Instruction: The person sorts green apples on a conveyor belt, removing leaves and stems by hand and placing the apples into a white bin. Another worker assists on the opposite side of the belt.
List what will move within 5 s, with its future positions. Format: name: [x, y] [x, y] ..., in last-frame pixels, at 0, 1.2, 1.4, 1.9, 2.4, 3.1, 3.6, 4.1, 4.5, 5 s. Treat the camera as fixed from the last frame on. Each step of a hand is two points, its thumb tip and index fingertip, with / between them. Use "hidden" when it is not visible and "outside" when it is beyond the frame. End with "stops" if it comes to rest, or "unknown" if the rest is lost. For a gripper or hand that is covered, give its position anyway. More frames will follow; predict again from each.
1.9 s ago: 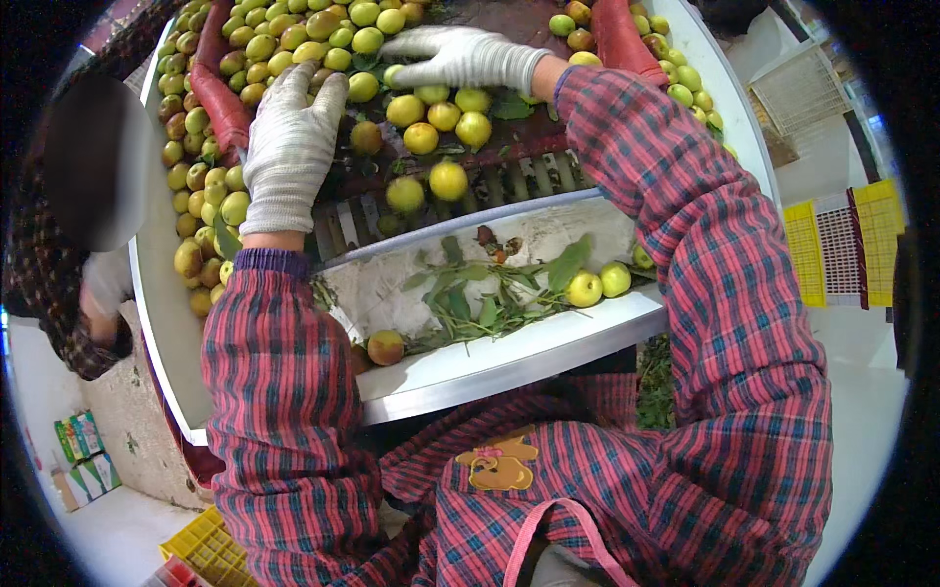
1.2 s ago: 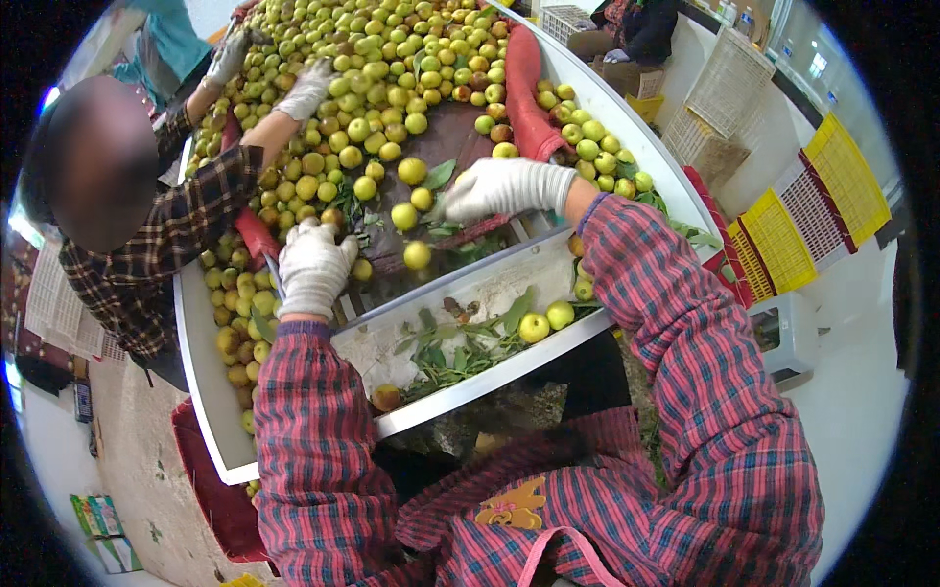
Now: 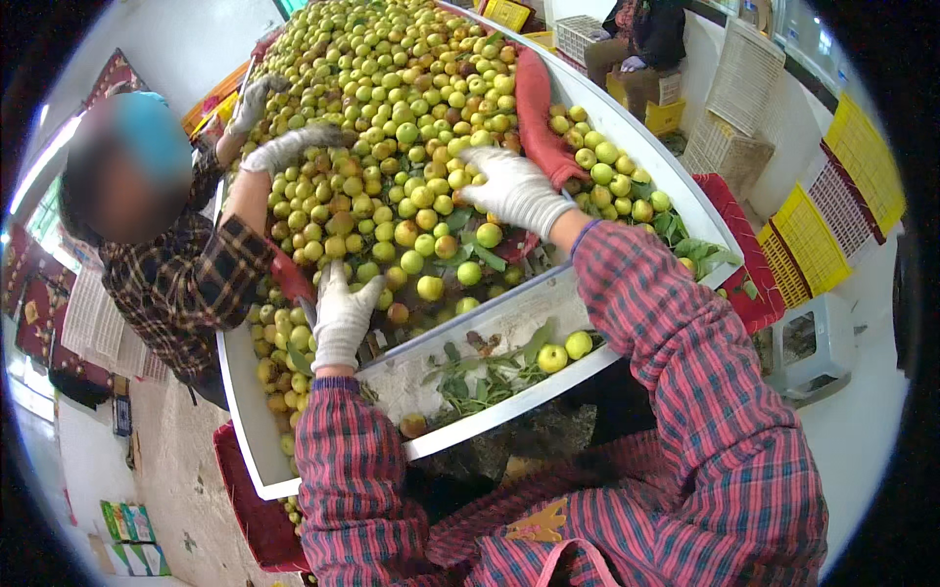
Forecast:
green leaf: hidden [474, 251] [456, 283] hidden hidden hidden hidden hidden hidden hidden
bunch of green apples: [433, 220] [429, 222] [426, 245] [435, 216] [447, 217] [440, 224] [421, 263] [445, 241] [435, 253] [432, 254]
left hand: [381, 280]/[334, 258] [380, 279]/[339, 255] [380, 276]/[340, 250] [418, 307]/[400, 275] [370, 258]/[350, 245] [402, 290]/[371, 258] [372, 262]/[362, 250] [335, 214]/[309, 209] [386, 237]/[357, 217] [410, 275]/[401, 257]
right hand: [463, 191]/[465, 157] [470, 230]/[461, 193] [456, 276]/[437, 251] [470, 221]/[465, 191] [464, 180]/[469, 147] [478, 194]/[481, 169] [436, 251]/[422, 226] [469, 187]/[469, 163] [474, 226]/[471, 198] [465, 256]/[457, 241]

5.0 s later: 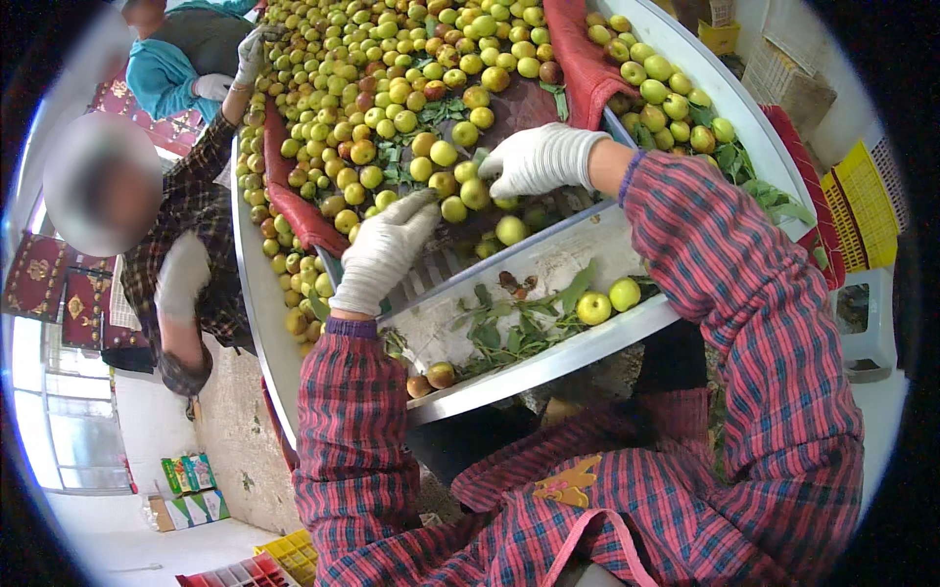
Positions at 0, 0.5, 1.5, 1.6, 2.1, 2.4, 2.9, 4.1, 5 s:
bunch of green apples: [463, 183] [464, 170] [464, 170] [464, 170] [477, 212] [473, 178] [468, 131] [445, 206] [410, 203]
left hand: [439, 209]/[430, 189] [359, 137]/[330, 143] [350, 142]/[328, 151] [373, 122]/[350, 125] [463, 187]/[460, 184] [363, 177]/[351, 170] [355, 255]/[336, 229] [346, 255]/[323, 224] [332, 247]/[320, 231]
right hand: [500, 185]/[492, 167] [526, 144]/[528, 122] [519, 134]/[529, 125] [523, 130]/[530, 122] [520, 131]/[528, 125] [522, 128]/[526, 122] [529, 106]/[529, 100] [412, 154]/[412, 142] [544, 224]/[507, 232]

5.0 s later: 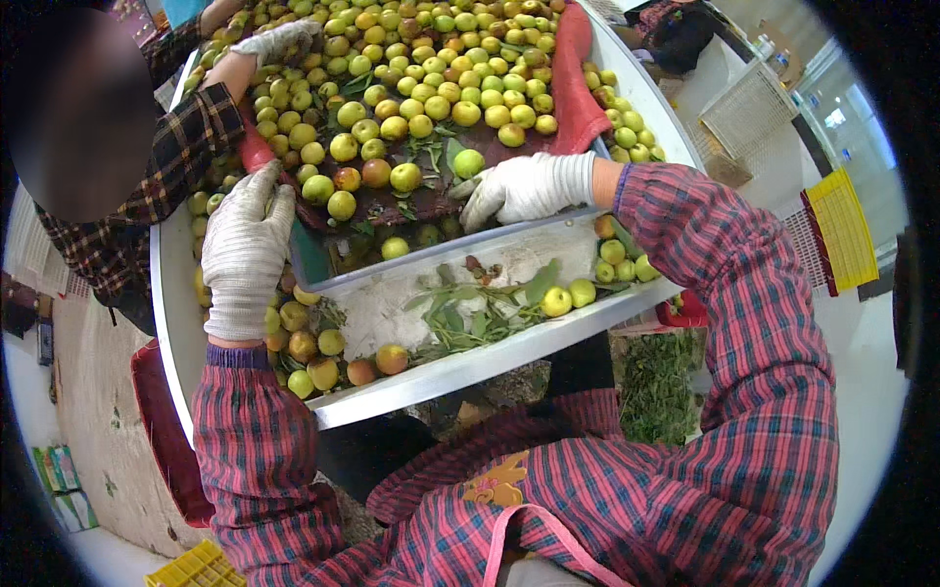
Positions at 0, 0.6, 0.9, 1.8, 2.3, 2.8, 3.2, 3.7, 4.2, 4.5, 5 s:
bunch of green apples: [389, 164] [378, 158] [404, 126] [418, 152] [379, 153] [387, 129] [434, 146] [401, 112] [428, 139] [450, 163] [466, 119]
left hand: [283, 190]/[270, 171] [330, 149]/[314, 138] [322, 149]/[313, 134] [315, 137]/[302, 125] [340, 149]/[323, 133] [352, 175]/[328, 140] [367, 186]/[342, 156] [354, 175]/[334, 147] [386, 173]/[373, 157] [362, 180]/[327, 137] [386, 193]/[358, 157]
right hand: [506, 221]/[463, 223] [396, 180]/[380, 164] [444, 94]/[456, 77] [434, 122]/[436, 106] [413, 171]/[399, 146] [428, 160]/[405, 139] [446, 140]/[438, 108] [429, 139]/[417, 126] [439, 120]/[436, 92] [417, 153]/[405, 138] [477, 70]/[487, 61]

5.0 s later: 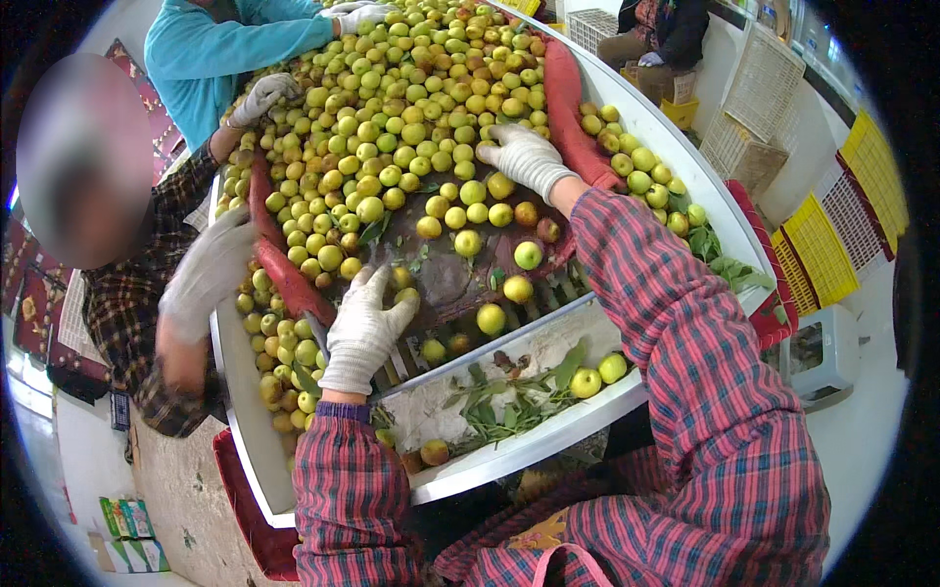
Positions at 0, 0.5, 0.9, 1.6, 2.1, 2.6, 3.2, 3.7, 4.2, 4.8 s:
bunch of green apples: [473, 208] [467, 262] [458, 233] [440, 263] [456, 239] [460, 256] [447, 228] [449, 281] [451, 251] [450, 235]
left hand: [413, 300]/[382, 268] [384, 291]/[345, 256] [405, 291]/[377, 264] [402, 309]/[361, 267] [411, 290]/[391, 262] [408, 303]/[364, 260] [391, 286]/[371, 269] [403, 302]/[367, 256] [414, 304]/[397, 274] [408, 306]/[386, 264]
right hand: [474, 151]/[484, 134] [427, 223]/[419, 213] [464, 168]/[480, 135] [433, 191]/[433, 192] [443, 189]/[441, 163] [429, 212]/[417, 193] [439, 189]/[437, 165] [417, 259]/[403, 248] [435, 204]/[431, 178] [426, 188]/[424, 176]

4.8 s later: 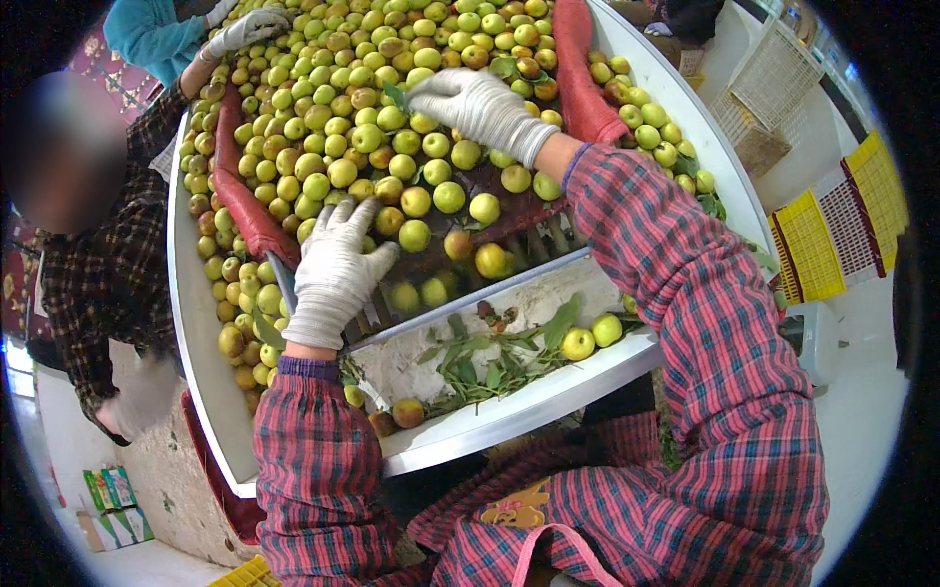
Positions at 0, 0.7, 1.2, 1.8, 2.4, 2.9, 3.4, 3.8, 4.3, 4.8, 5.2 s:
bunch of green apples: [441, 169] [440, 192] [434, 186] [466, 170] [455, 196] [454, 172] [428, 214] [449, 165] [425, 214] [440, 184] [443, 195]
left hand: [388, 244]/[366, 196] [368, 240]/[345, 192] [374, 215]/[346, 176] [389, 244]/[364, 201] [384, 239]/[356, 194] [368, 215]/[338, 181] [375, 234]/[333, 187] [403, 247]/[383, 202] [391, 246]/[352, 193] [377, 224]/[340, 179] [386, 254]/[356, 185]
right hand: [419, 114]/[417, 103] [403, 158]/[395, 147] [417, 162]/[404, 133] [420, 112]/[421, 91] [397, 161]/[390, 156] [432, 126]/[443, 98] [397, 175]/[389, 162] [443, 120]/[450, 92] [407, 173]/[393, 159] [429, 146]/[422, 105] [408, 136]/[400, 125]

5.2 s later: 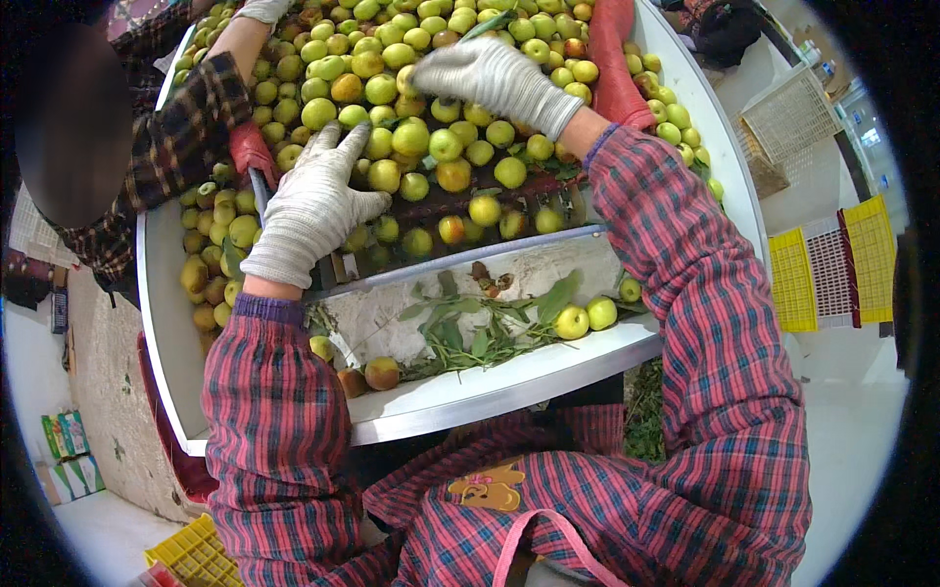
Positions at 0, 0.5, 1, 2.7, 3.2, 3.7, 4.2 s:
bunch of green apples: [448, 147] [462, 143] [460, 143] [468, 143] [458, 169] [433, 147] [473, 158]
left hand: [377, 199]/[357, 121] [388, 164]/[369, 141] [389, 200]/[372, 135] [359, 174]/[321, 131] [382, 205]/[359, 156] [397, 193]/[383, 121] [373, 176]/[339, 115]
right hand: [424, 78]/[416, 67] [439, 87]/[445, 48] [436, 63]/[431, 61] [501, 95]/[513, 60] [477, 147]/[467, 108] [469, 155]/[456, 108] [499, 125]/[493, 76]

